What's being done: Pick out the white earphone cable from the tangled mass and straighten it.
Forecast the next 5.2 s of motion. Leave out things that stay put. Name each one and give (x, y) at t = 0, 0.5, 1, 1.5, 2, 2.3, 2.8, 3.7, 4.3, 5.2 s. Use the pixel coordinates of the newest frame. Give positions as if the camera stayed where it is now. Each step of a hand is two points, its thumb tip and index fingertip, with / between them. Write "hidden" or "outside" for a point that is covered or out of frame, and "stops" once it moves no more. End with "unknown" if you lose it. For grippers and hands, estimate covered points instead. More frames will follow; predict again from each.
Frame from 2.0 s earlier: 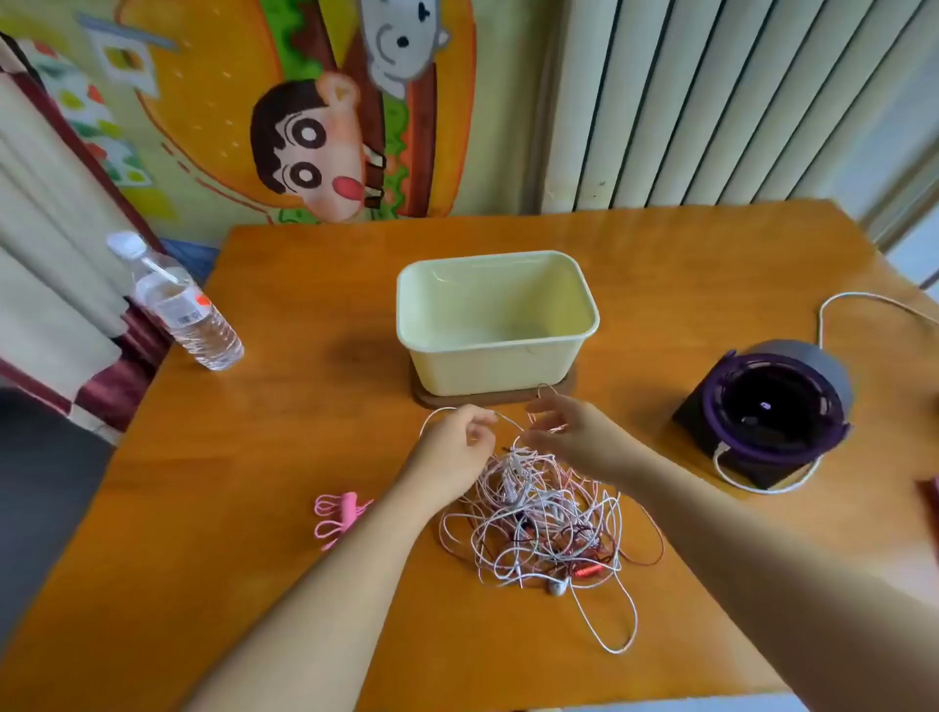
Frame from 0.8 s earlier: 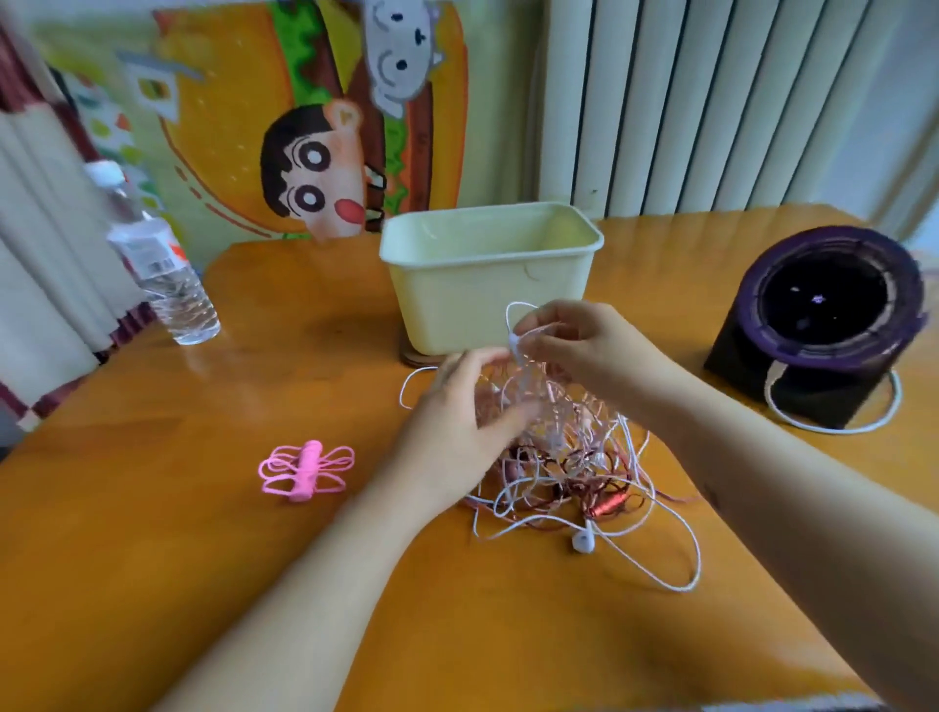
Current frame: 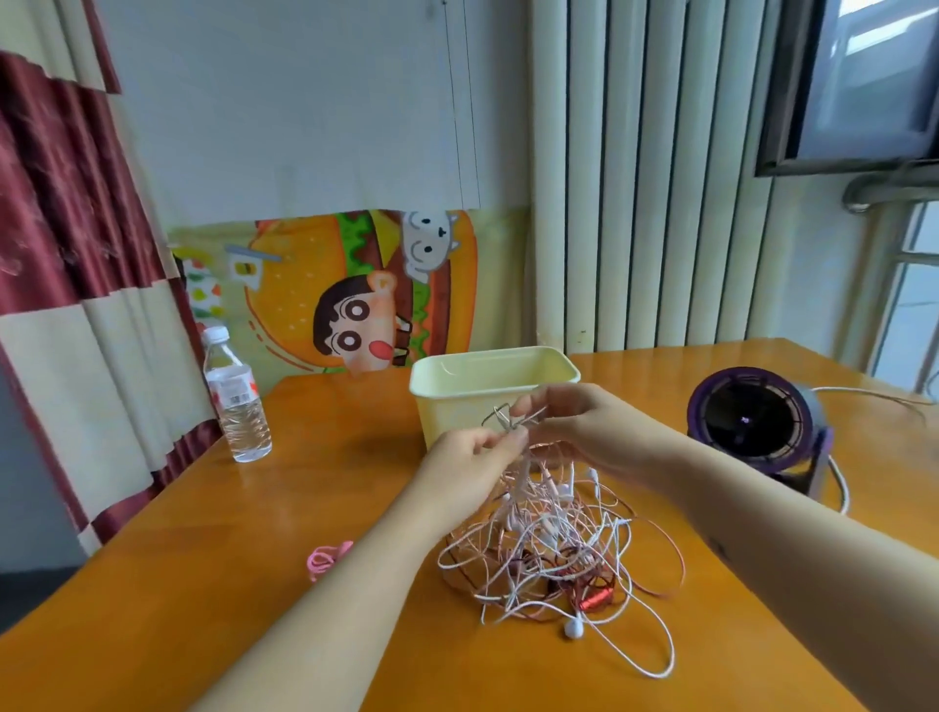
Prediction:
white earphone cable: hidden hidden (500, 388) (483, 369) (497, 266) (473, 265) (477, 280) (525, 330) (516, 376) (459, 353)
tangled mass of earphone cables: (543, 539) (530, 511) (521, 474) (519, 468) (501, 413) stops
left hand: (528, 426)/(531, 450) (504, 386)/(524, 397) (502, 389)/(517, 375) (463, 351)/(465, 355) (481, 251)/(485, 257) (398, 194)/(404, 200) (398, 274)/(405, 320) (523, 340)/(533, 349) (479, 394)/(488, 400) (372, 273)/(384, 274)
right hand: (524, 436)/(511, 423) (504, 409)/(494, 404) (506, 383)/(499, 380) (541, 392)/(528, 390) (480, 321)/(472, 315) (523, 338)/(520, 363) (620, 255)/(549, 310) (576, 244)/(548, 262) (560, 235)/(535, 279) (568, 349)/(562, 371)

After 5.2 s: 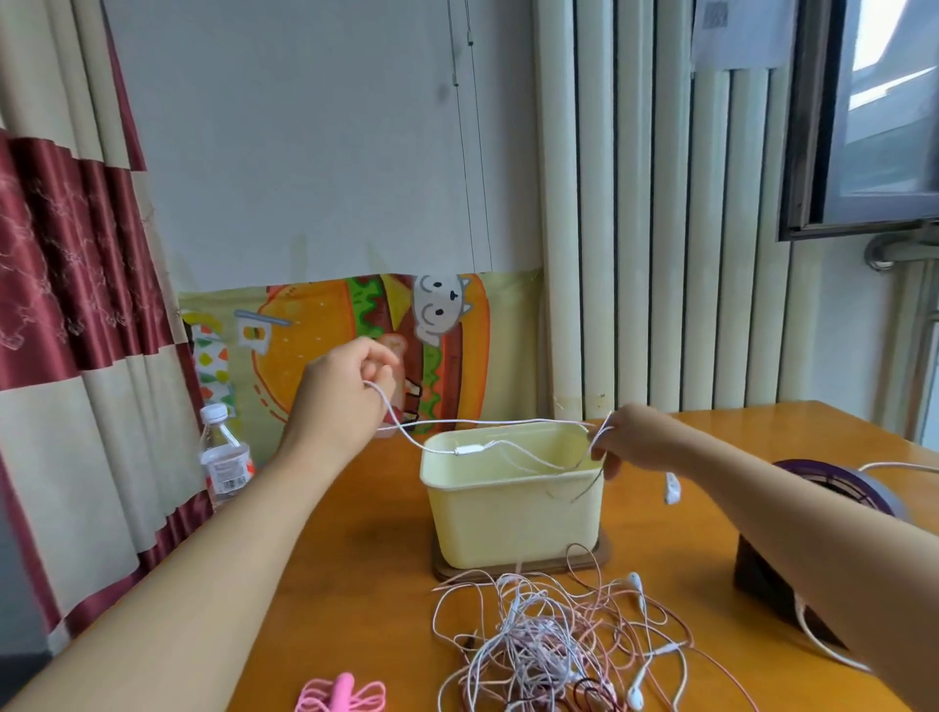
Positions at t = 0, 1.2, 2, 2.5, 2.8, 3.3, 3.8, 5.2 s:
white earphone cable: (477, 446) (622, 376) (578, 376) (431, 399) (395, 414) (360, 478) (357, 581) (405, 548)
tangled mass of earphone cables: (546, 646) (590, 675) (587, 630) (566, 623) stops
left hand: (382, 361)/(394, 362) outside/(590, 638) (559, 614)/(568, 560) (466, 493)/(481, 498) (450, 492)/(465, 456) (339, 439)/(346, 436) (353, 523)/(351, 502) (398, 433)/(411, 445)
right hand: (598, 437)/(592, 462) (630, 317)/(600, 349) (595, 336)/(563, 373) (443, 373)/(426, 414) (417, 394)/(406, 426) (439, 416)/(435, 421) (473, 486)/(437, 493) (473, 542)/(461, 532)

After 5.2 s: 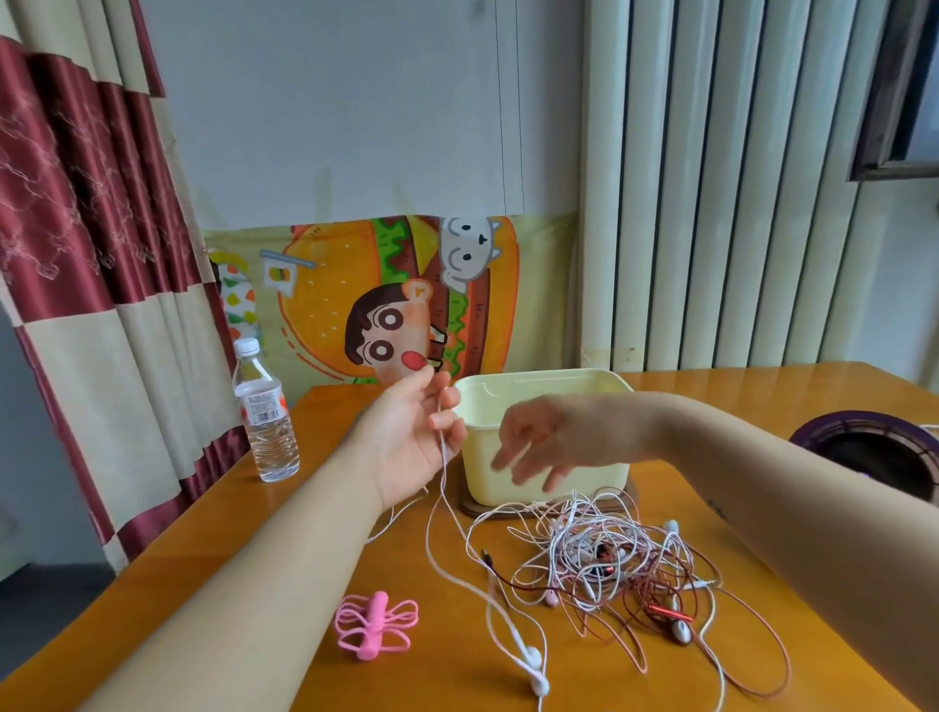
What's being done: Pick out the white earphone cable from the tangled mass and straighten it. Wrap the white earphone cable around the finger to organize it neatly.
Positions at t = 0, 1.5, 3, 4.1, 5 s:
white earphone cable: (443, 477) (439, 421) (464, 437) (418, 396) (438, 394)
left hand: (436, 365)/(451, 376) (443, 352)/(465, 359) (463, 411)/(501, 424) (396, 348)/(431, 340) (421, 355)/(464, 346)
right hand: (512, 474)/(500, 464) (477, 472)/(450, 401) (457, 345)/(482, 378) (455, 453)/(461, 497) (465, 425)/(466, 461)

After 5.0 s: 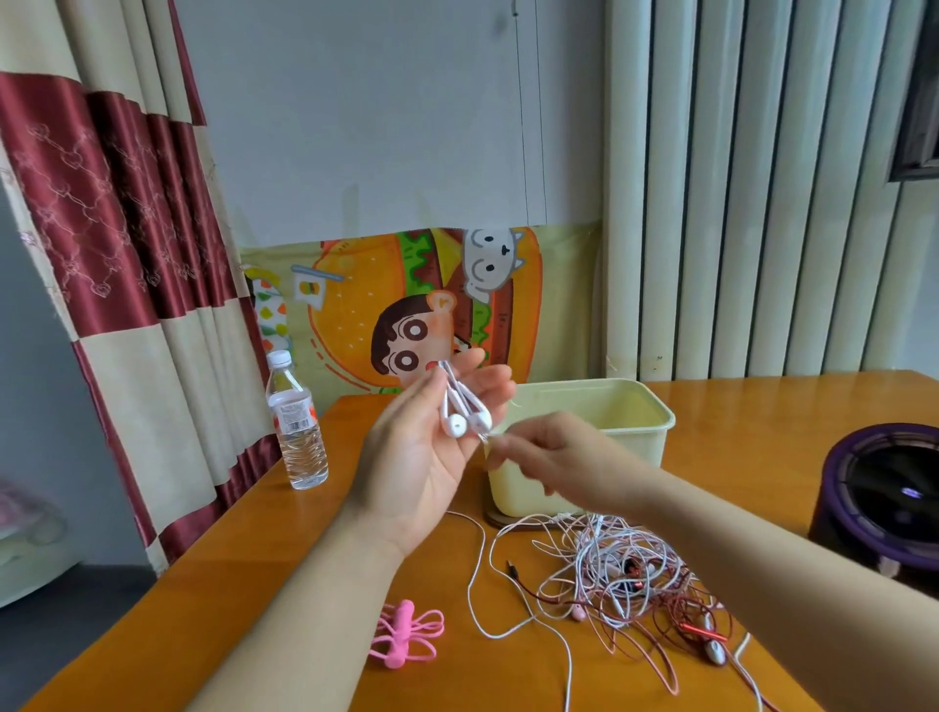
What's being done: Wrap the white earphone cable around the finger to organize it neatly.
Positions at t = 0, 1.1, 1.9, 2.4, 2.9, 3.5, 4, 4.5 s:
white earphone cable: (462, 405) (451, 429) (412, 419) (495, 468) (423, 436) (480, 501) (471, 511) (514, 523)
left hand: (446, 367)/(488, 359) (434, 393)/(474, 384) (390, 379)/(435, 368) (486, 421)/(534, 450) (406, 389)/(451, 380) (467, 435)/(482, 477) (452, 445)/(448, 493) (507, 460)/(508, 508)
right hand: (489, 436)/(491, 472) (474, 484)/(481, 515) (435, 491)/(440, 527) (490, 368)/(505, 413) (456, 473)/(478, 512) (468, 425)/(502, 472) (472, 489)/(460, 502) (515, 487)/(506, 496)

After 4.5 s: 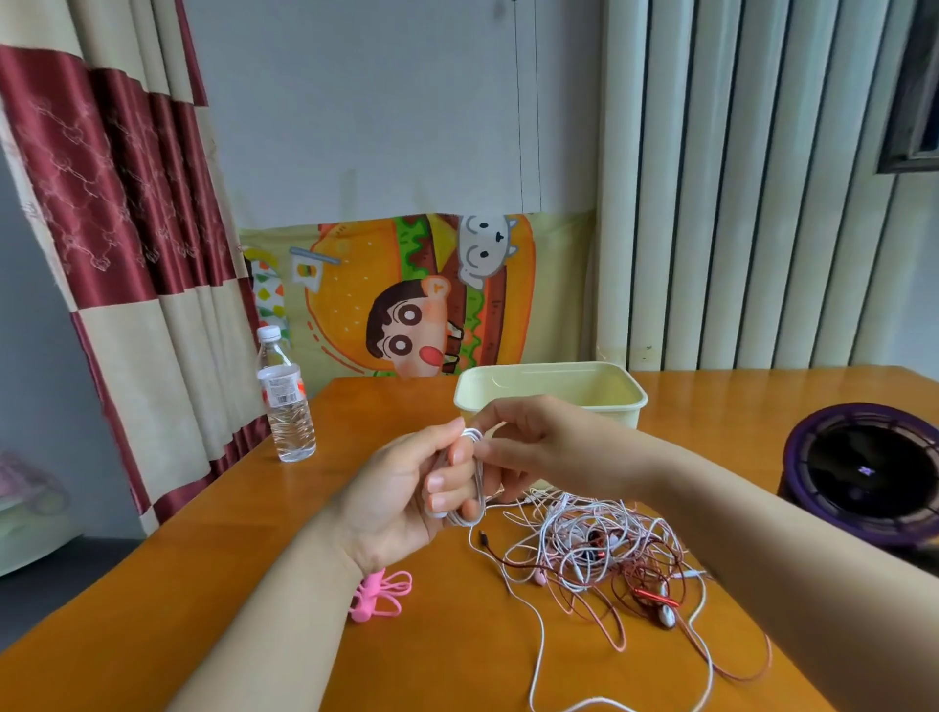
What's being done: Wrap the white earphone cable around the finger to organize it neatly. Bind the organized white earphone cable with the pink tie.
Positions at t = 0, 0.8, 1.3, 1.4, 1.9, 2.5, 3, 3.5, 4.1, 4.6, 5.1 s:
white earphone cable: (468, 477) (502, 490) (511, 455) (511, 454) (504, 462) (479, 470) (438, 480) (399, 456) (360, 463) (387, 483) (395, 491)
bunch of pink ties: (374, 593) (374, 593) (374, 593) (374, 593) (374, 593) (374, 593) (374, 593) (374, 593) (365, 530) (378, 518) (385, 530)
left hand: (464, 418)/(459, 459) (504, 448)/(516, 480) (498, 410)/(515, 402) (501, 411)/(518, 402) (520, 438)/(542, 437) (486, 472)/(486, 477) (456, 481)/(453, 500) (397, 456)/(389, 471) (361, 466)/(367, 484) (391, 483)/(398, 502) (398, 493)/(396, 512)
right hand: (471, 445)/(466, 455) (499, 459)/(510, 471) (518, 436)/(521, 451) (522, 433)/(523, 450) (502, 429)/(505, 454) (481, 462)/(487, 476) (436, 458)/(437, 461) (414, 442)/(408, 441) (381, 534)/(388, 527) (398, 523)/(400, 518) (409, 515)/(405, 509)

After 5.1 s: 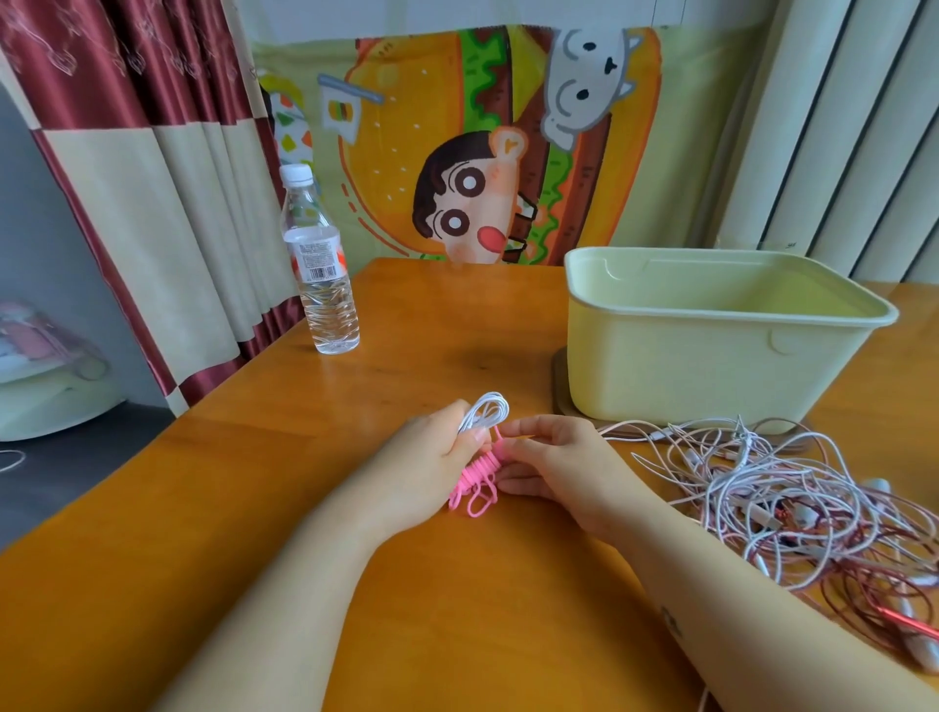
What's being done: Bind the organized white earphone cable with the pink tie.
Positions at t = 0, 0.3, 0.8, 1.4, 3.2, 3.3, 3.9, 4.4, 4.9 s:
white earphone cable: (481, 414) (490, 421) (478, 353) (647, 392) (677, 431) (683, 439) (668, 460) (644, 429) (646, 488)
bunch of pink ties: (477, 474) (481, 481) (506, 472) stops
single pink tie: hidden (509, 408) (602, 330) (698, 380) (700, 428) (716, 449) (678, 492) (654, 458) (679, 486)
left hand: (487, 417)/(480, 441) (496, 424)/(487, 444) (482, 357)/(484, 376) (686, 367)/(680, 366) (692, 405)/(724, 438) (706, 415)/(716, 444) (714, 451)/(683, 493) (645, 414)/(648, 409) (690, 452)/(667, 463)
right hand: (496, 446)/(489, 436) (516, 420)/(506, 414) (597, 350)/(583, 351) (692, 401)/(695, 396) (704, 434)/(708, 437) (722, 433)/(725, 448) (683, 463)/(662, 476) (659, 454)/(639, 463) (682, 449)/(666, 460)

